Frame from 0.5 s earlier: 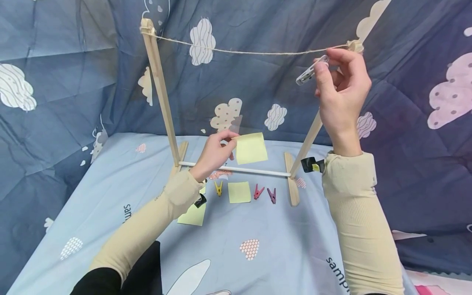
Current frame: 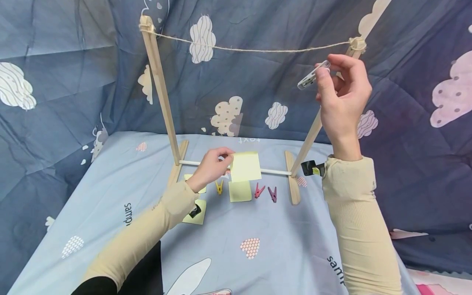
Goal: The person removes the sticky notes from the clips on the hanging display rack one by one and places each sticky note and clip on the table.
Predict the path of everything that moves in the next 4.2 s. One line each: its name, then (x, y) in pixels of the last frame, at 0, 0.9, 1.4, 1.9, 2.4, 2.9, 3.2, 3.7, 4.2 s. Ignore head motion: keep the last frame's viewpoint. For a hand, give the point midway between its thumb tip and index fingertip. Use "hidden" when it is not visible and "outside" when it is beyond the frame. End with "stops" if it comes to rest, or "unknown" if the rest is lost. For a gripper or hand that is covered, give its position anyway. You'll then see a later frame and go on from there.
yellow sticky note: (246, 166) (228, 201) (224, 209) stops
grey clothespin clip: (312, 76) (311, 87) (311, 97) (305, 109) (306, 125) (299, 150) (294, 164) (280, 187) (270, 203)
left hand: (241, 156) (229, 192) (225, 200) (225, 204) (225, 204) (224, 205) (225, 203) stops
right hand: (332, 63) (331, 76) (330, 87) (323, 101) (322, 118) (312, 145) (305, 159) (289, 180) (277, 196)

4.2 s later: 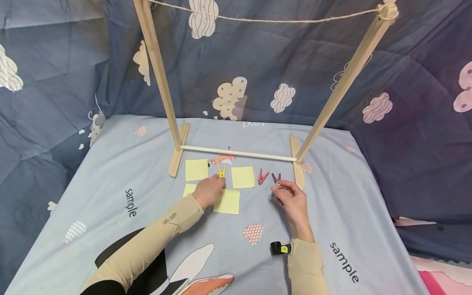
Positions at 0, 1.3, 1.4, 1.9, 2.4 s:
grey clothespin clip: (275, 192) (266, 198) (266, 198) (264, 200) (262, 202)
right hand: (283, 185) (270, 198) (270, 199) (268, 202) (267, 203)

